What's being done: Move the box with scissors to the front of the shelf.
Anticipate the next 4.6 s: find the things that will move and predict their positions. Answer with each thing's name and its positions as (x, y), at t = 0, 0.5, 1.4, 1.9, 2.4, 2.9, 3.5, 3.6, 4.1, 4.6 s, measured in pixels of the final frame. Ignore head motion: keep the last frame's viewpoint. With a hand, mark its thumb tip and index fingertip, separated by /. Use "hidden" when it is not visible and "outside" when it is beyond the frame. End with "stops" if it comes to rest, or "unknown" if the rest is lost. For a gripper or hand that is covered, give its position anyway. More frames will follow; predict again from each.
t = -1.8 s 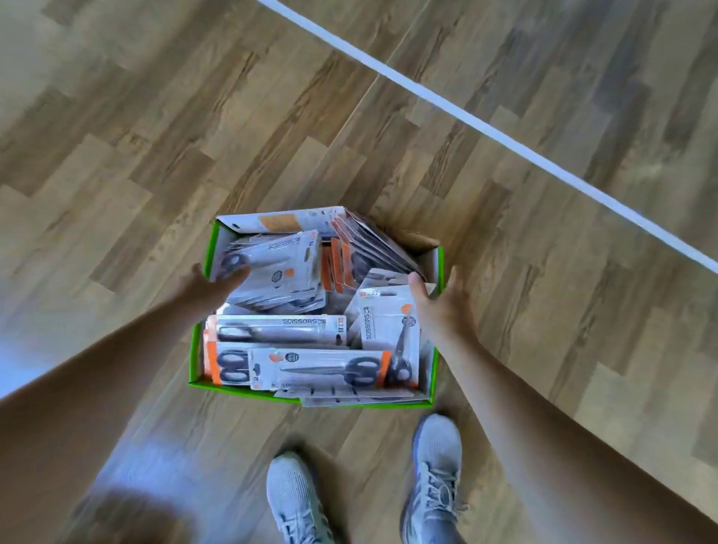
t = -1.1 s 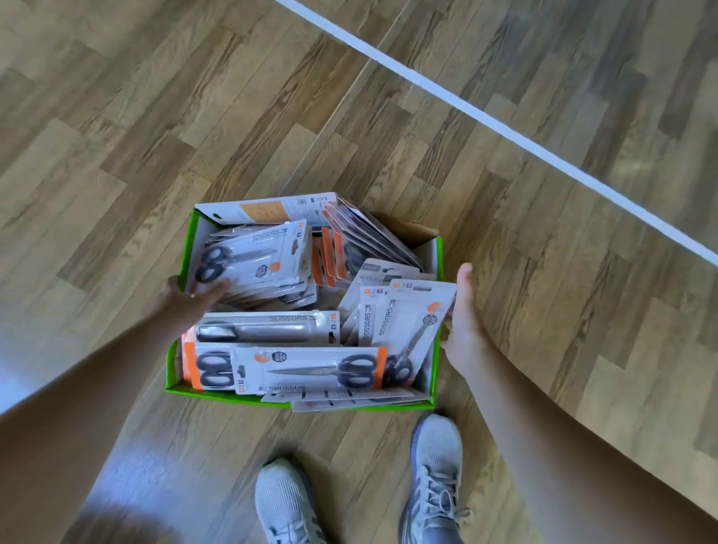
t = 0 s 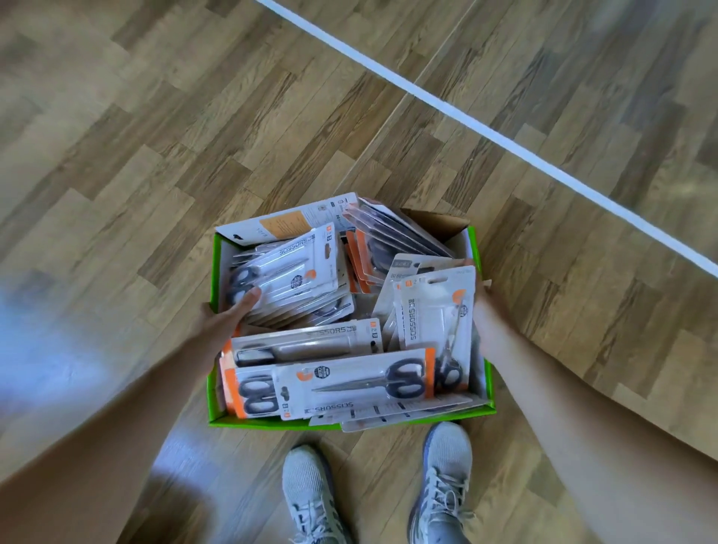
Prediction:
green cardboard box of scissors: (350, 316) (458, 176) outside outside outside outside outside outside outside outside
left hand: (259, 286)/(243, 298) (190, 120)/(170, 199) unknown
right hand: (460, 259)/(446, 286) outside/(680, 111) unknown

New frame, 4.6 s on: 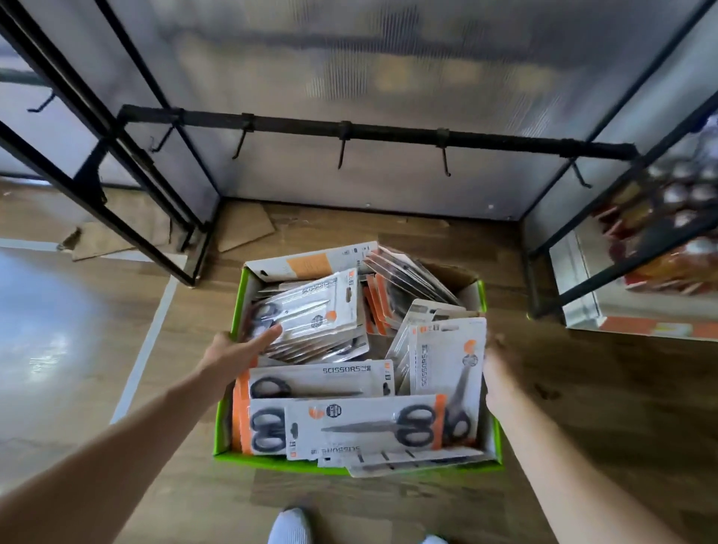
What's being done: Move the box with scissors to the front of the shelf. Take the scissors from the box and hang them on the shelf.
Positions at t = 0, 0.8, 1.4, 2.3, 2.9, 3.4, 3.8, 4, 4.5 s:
white and orange scissors pack: (451, 376) (451, 376) (451, 376) (457, 388) (405, 374) (366, 390) (370, 376) (369, 370) (359, 375)
white and orange scissors pack: hidden hidden hidden (442, 370) (379, 346) hidden hidden hidden hidden
white and orange scissors pack: (366, 427) (366, 427) (366, 427) (366, 427) (366, 427) (356, 419) (368, 409) (371, 398) (339, 358)
left hand: (282, 328)/(260, 357) (305, 339)/(270, 336) (375, 335)/(363, 320) (407, 342)/(411, 333) (364, 389)/(364, 379) (305, 411)/(306, 389) (326, 380)/(333, 369) (326, 358)/(325, 364) (322, 327)/(325, 336)
right hand: (483, 328)/(475, 347) (467, 329)/(459, 347) (423, 344)/(446, 333) (477, 350)/(480, 353) (399, 331)/(410, 330) (342, 363)/(348, 347) (352, 342)/(361, 324) (356, 333)/(367, 329) (335, 342)/(350, 327)

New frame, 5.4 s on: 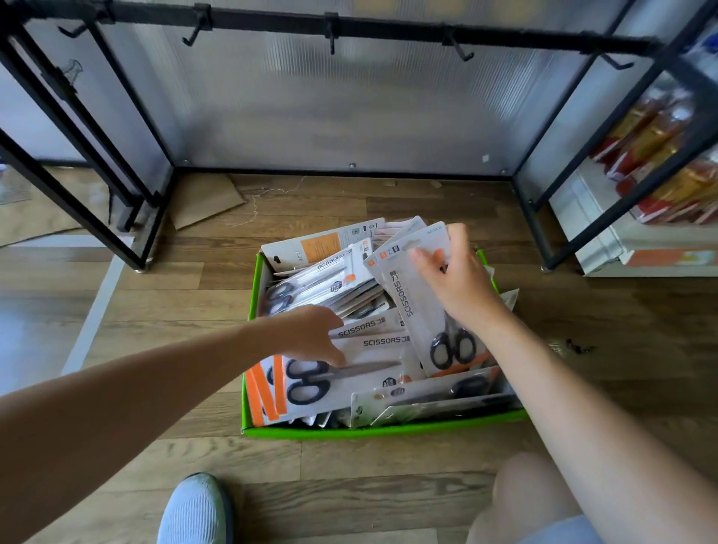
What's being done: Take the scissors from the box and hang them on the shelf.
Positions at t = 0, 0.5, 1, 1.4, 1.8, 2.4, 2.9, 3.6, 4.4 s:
white and orange scissors pack: (435, 301) (397, 271) (360, 234) (330, 212) (235, 170) (120, 144) (97, 108) (109, 109) (117, 65)
white and orange scissors pack: (387, 258) (364, 233) (321, 220) (269, 205) (118, 164) outside outside outside outside
white and orange scissors pack: hidden hidden hidden hidden hidden hidden outside outside (27, 73)
white and orange scissors pack: (346, 375) (340, 237) (355, 34) outside outside outside outside outside outside
white and orange scissors pack: (353, 343) (318, 310) hidden hidden hidden hidden hidden hidden hidden
left hand: (346, 358)/(336, 338) (340, 244)/(335, 260) (335, 160)/(347, 183) (267, 122)/(290, 158) (187, 95)/(196, 128) (26, 120)/(40, 159) outside outside (26, 113)/(44, 135)
right hand: (415, 251)/(435, 244) (407, 196)/(426, 202) (383, 134)/(384, 172) (311, 132)/(335, 123) (209, 86)/(247, 94) (112, 70)/(102, 49) (81, 31)/(78, 26) (85, 42)/(88, 47) (124, 58)/(149, 60)

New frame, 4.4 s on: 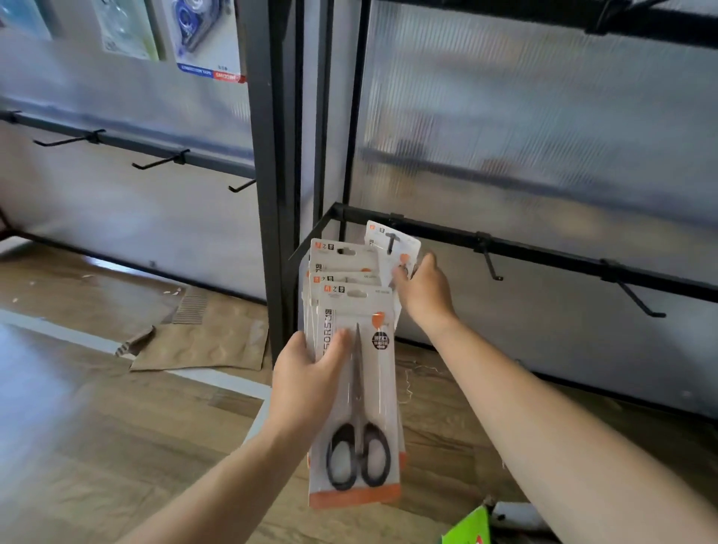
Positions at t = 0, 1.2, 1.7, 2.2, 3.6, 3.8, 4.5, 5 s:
white and orange scissors pack: (392, 267) (384, 231) (384, 231) (384, 231) hidden hidden hidden hidden
white and orange scissors pack: (356, 393) (426, 359) (412, 339) (391, 306) (410, 255) (410, 255) (410, 255) hidden
white and orange scissors pack: (346, 278) (379, 415) (339, 445) (344, 436) (403, 414) (407, 378) (402, 337) (400, 300)
white and orange scissors pack: (342, 256) (320, 253) (307, 279) (315, 278) (331, 297) (333, 309) (334, 324) (343, 306)
white and orange scissors pack: hidden (312, 440) (277, 347) (284, 339) (329, 457) (334, 456) (334, 445) (340, 413)
left hand: (348, 325)/(340, 339) (326, 316)/(309, 355) (306, 337)/(293, 366) (312, 340)/(295, 375) (338, 324)/(331, 356) (338, 320)/(330, 343) (319, 314)/(313, 338) (330, 299)/(328, 313)
right hand: (402, 263)/(414, 264) (421, 277)/(425, 269) (410, 268)/(412, 265) (403, 262)/(405, 272) (384, 307)/(394, 297) (402, 292)/(413, 281) (405, 276)/(411, 272) (408, 258)/(421, 262)

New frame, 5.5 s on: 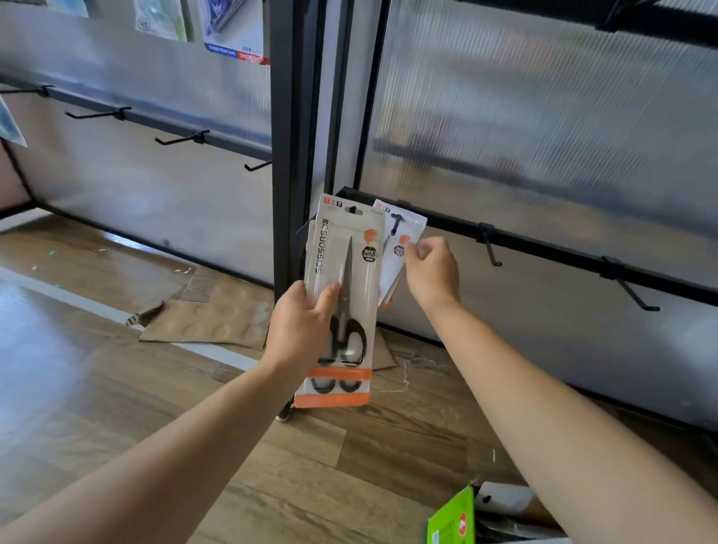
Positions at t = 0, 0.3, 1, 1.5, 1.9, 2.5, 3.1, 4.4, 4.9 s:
white and orange scissors pack: (396, 249) (404, 217) (404, 217) (404, 217) hidden hidden hidden hidden hidden
white and orange scissors pack: (343, 287) (347, 291) (408, 304) (397, 291) (395, 266) (401, 216) (401, 216) hidden hidden
white and orange scissors pack: (333, 390) (332, 393) (333, 326) (335, 329) (345, 330) (375, 313) (378, 301) (383, 258) (383, 258)
left hand: (333, 277)/(330, 289) (338, 282)/(330, 291) (307, 275)/(318, 308) (308, 278)/(320, 310) (320, 279)/(330, 308) (357, 266)/(371, 288) (362, 255)/(361, 265) (604, 514)/(580, 465) outside/(656, 536)
right hand: (410, 235)/(418, 248) (357, 262)/(377, 262) (421, 268)/(425, 259) (411, 260)/(414, 263) (409, 249)/(416, 268) (409, 258)/(405, 272) (406, 255)/(413, 265) (627, 514)/(621, 496) outside/(660, 532)

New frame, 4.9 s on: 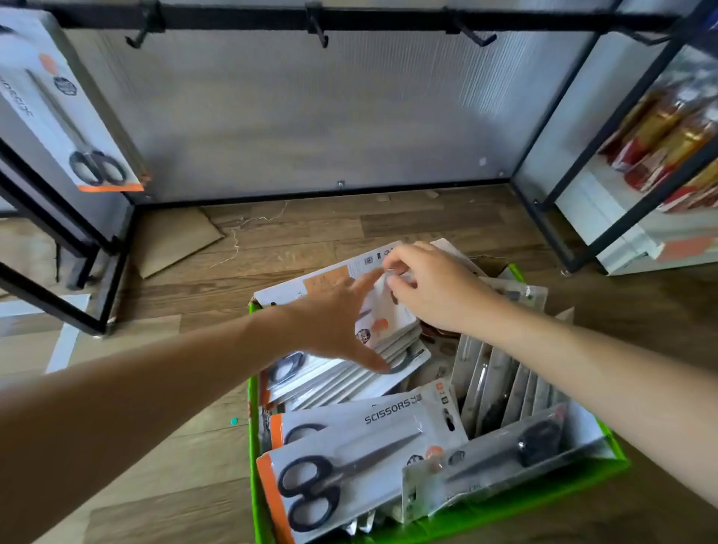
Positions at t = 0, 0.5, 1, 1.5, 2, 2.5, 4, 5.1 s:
bunch of scissors packs: (337, 342) (325, 329) (329, 324) (311, 323) (324, 312) (322, 261) (283, 289) (266, 337)
left hand: (390, 367)/(384, 265) (364, 337)/(366, 260) (366, 334)/(364, 262) (343, 321)/(341, 245) (366, 318)/(342, 231) (333, 231)/(337, 233) (271, 242)/(272, 258) (280, 286)/(271, 299)
right hand: (391, 270)/(382, 261) (413, 274)/(400, 294) (404, 278)/(394, 291) (401, 275)/(390, 287) (349, 228)/(354, 274) (374, 207)/(368, 195) (332, 356)/(341, 354) (372, 415)/(343, 398)

